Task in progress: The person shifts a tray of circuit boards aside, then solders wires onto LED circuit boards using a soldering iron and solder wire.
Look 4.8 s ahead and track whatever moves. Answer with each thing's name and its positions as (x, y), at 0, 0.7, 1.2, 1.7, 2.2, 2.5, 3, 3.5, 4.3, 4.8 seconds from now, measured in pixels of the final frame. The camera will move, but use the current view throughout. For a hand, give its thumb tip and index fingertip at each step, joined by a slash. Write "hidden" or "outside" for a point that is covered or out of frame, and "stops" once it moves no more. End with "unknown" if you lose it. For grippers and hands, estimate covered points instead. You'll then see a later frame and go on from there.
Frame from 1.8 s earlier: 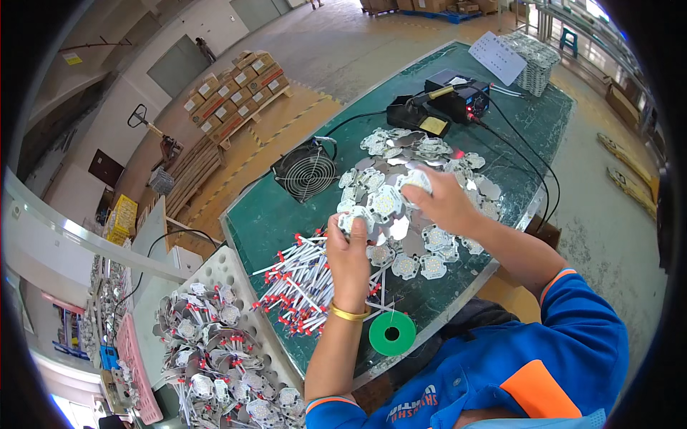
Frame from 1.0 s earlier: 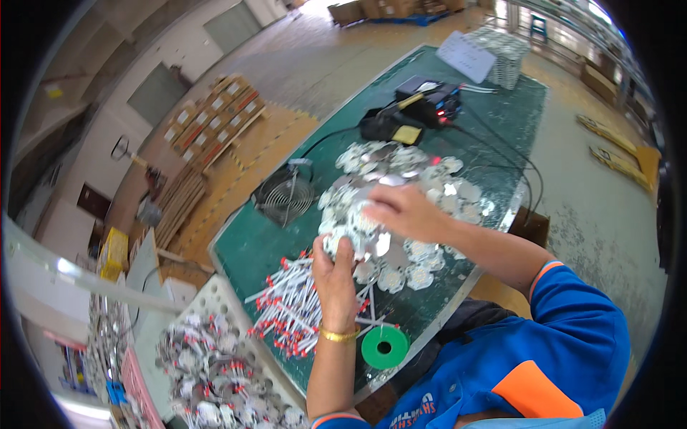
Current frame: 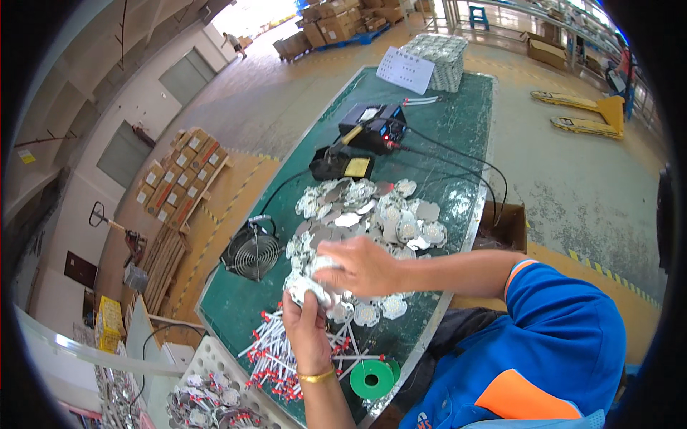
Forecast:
white perforated tray of wired circuit boards: (220, 395) (220, 395) (220, 395) (220, 395) (220, 395) (220, 395) (220, 395) (220, 395) (220, 395) outside
green spool of solder wire: (372, 379) (372, 379) (372, 379) (370, 379) (372, 374) (367, 395) (366, 386) (375, 380) stops
left hand: (310, 291)/(304, 281) (303, 293)/(271, 275) (325, 385)/(297, 374) (407, 380)/(334, 370) (398, 363)/(347, 362) (398, 366)/(351, 365) (397, 378)/(357, 365) (369, 367)/(328, 333) outside outside
right hand: (320, 276)/(322, 258) (369, 164)/(363, 149) (387, 310)/(358, 304) (390, 346)/(380, 339) (355, 365)/(359, 361) (321, 374)/(335, 367) (264, 329)/(279, 334) (396, 343)/(357, 350) (358, 345)/(341, 352) (348, 340)/(342, 344)

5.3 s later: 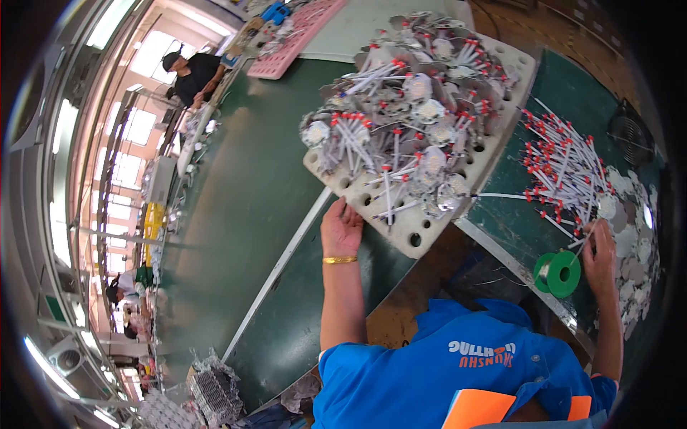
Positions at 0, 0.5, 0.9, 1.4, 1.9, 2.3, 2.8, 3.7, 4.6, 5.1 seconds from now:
white perforated tray of wired circuit boards: (416, 127) (421, 124) (422, 118) (411, 125) (376, 148) (366, 142) (362, 130) (440, 116) stops
white wire with red plug: hidden hidden hidden hidden hidden (476, 99) (476, 99) (483, 93) (483, 83) (546, 215)
left hand: (342, 197)/(345, 196) (351, 178)/(355, 177) (341, 173)/(342, 174) (324, 174)/(327, 172) (299, 212)/(302, 210) (298, 206)/(300, 205) (297, 198)/(300, 198) (496, 117)/(492, 102) (504, 96)/(505, 84) (557, 239)/(572, 217)
right hand: (591, 243)/(590, 232) (601, 240)/(601, 227) (605, 245)/(606, 233) (614, 261)/(616, 250) (619, 250)/(619, 240) (623, 251)/(624, 240) (622, 252)/(625, 244) (588, 262)/(590, 254) unknown

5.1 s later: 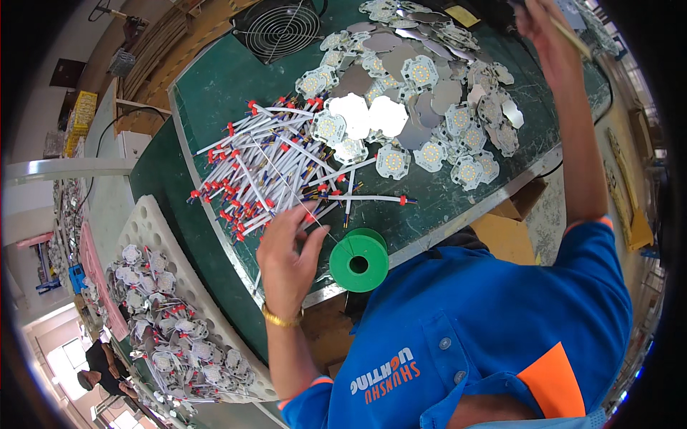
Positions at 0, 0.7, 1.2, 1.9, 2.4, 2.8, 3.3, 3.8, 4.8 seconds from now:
soldering iron: (560, 28) (392, 163) (428, 143) (368, 137) (347, 136) (363, 123) (364, 133) (366, 128) (367, 123)
white LED circuit board: (392, 162) (384, 168) (414, 165) (358, 167) (341, 158) (351, 146) (346, 147) (344, 145) (303, 153)
white wire with red plug: (306, 218) (335, 166) (363, 167) (304, 185) (321, 175) (334, 175) (338, 177) (320, 179) (294, 176)
left hand: (327, 234)/(310, 206) (316, 200)/(322, 180) (370, 200)/(364, 192) (286, 207)/(288, 179) (331, 173)/(328, 161) (326, 179)/(332, 164) (338, 185)/(338, 171) (325, 181)/(324, 172) (299, 175)/(303, 172)
right hand: (533, 4)/outside (404, 171)/(390, 172) (422, 169)/(419, 156) (352, 168)/(355, 144) (332, 165)/(333, 141) (341, 155)/(348, 122) (342, 155)/(344, 129) (342, 159)/(349, 123) (342, 157)/(346, 129)

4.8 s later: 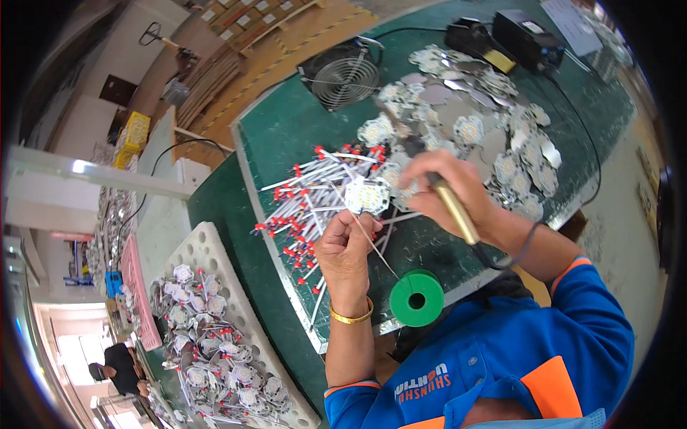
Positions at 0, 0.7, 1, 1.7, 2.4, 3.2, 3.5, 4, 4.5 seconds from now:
soldering iron: (429, 172) (445, 193) (432, 185) (425, 186) (421, 201) (419, 166) (420, 175) (424, 180) (427, 178)
white LED circuit board: (367, 197) (315, 160) (319, 160) (317, 161) (315, 163) (381, 177) (391, 180) (394, 185) (395, 185)
white wire with red plug: (359, 218) (314, 184) (317, 184) (315, 185) (314, 187) (367, 199) (371, 199) (375, 207) (377, 202)
left hand: (367, 217)/(370, 214) (321, 184)/(327, 193) (324, 187)/(331, 194) (323, 187)/(330, 194) (322, 187)/(329, 194) (375, 197)/(375, 200) (386, 201)/(383, 190) (375, 200)/(380, 185) (377, 197)/(379, 185)
right hand: (408, 201)/(412, 177) (460, 219)/(430, 192) (422, 201)/(408, 184) (419, 202)/(406, 189) (414, 204)/(395, 204) (416, 194)/(408, 178) (407, 184)/(408, 174) (409, 188)/(414, 185) (404, 192)/(416, 187)

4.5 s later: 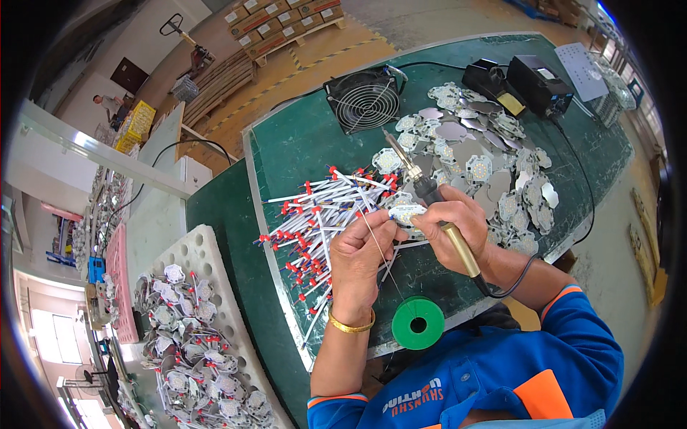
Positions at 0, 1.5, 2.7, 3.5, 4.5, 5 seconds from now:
soldering iron: (438, 209) (443, 232) (437, 229) (437, 226) (449, 199) (440, 206)
white LED circuit board: (407, 213) (366, 196) (361, 197) (364, 202) (419, 217) (421, 235)
white wire with red plug: (386, 227) (347, 211) (343, 212) (345, 212) (395, 227) (401, 249)
left hand: (387, 223)/(390, 212) (345, 216)/(347, 201) (340, 217)/(341, 201) (342, 215)/(348, 205) (393, 220)/(395, 215) (400, 233)/(411, 240)
right hand: (415, 221)/(428, 217) (445, 245)/(428, 232) (440, 247)/(422, 227) (438, 237)/(424, 227) (428, 212)/(434, 195) (426, 227)/(429, 206)

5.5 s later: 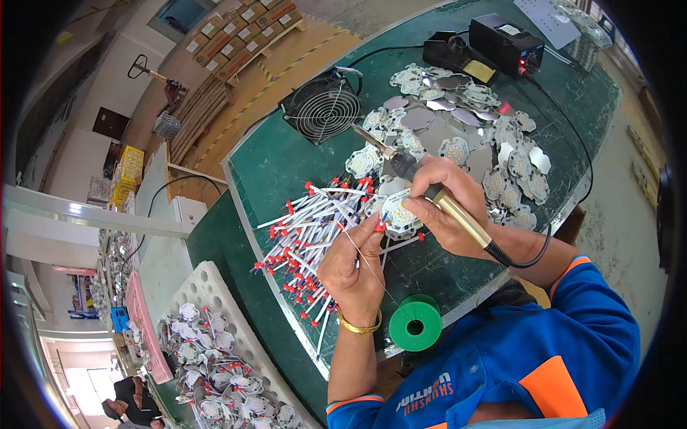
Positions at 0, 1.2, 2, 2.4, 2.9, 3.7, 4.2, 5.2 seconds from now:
soldering iron: (429, 190) (427, 177) (447, 198) (439, 196) (413, 179) (423, 171) (418, 177) (424, 177)
white LED circuit board: (401, 212) (412, 226) (369, 214) (345, 215) (340, 217) (333, 219) (337, 218) (350, 216)
white LED circuit board: hidden hidden hidden (429, 214) (378, 203) (392, 196) (392, 198) (395, 201)
white wire with red plug: (379, 228) (393, 231) (389, 247) (360, 254) (336, 228) (341, 230) (346, 231) (354, 237)
white wire with red plug: hidden hidden hidden (331, 236) (364, 244) (372, 224) (379, 222) (382, 226)
left hand: (378, 230)/(373, 218) (391, 230)/(392, 235) (390, 237)/(382, 227) (344, 232)/(349, 206) (357, 222)/(361, 212) (369, 225)/(369, 214) (378, 229)/(374, 218) (379, 230)/(371, 215)
right hand: (408, 206)/(419, 191) (407, 188)/(414, 172) (439, 217)/(439, 206) (435, 208)/(429, 202) (394, 202)/(399, 178) (407, 197)/(410, 172) (403, 198)/(405, 176) (400, 197)/(408, 175)

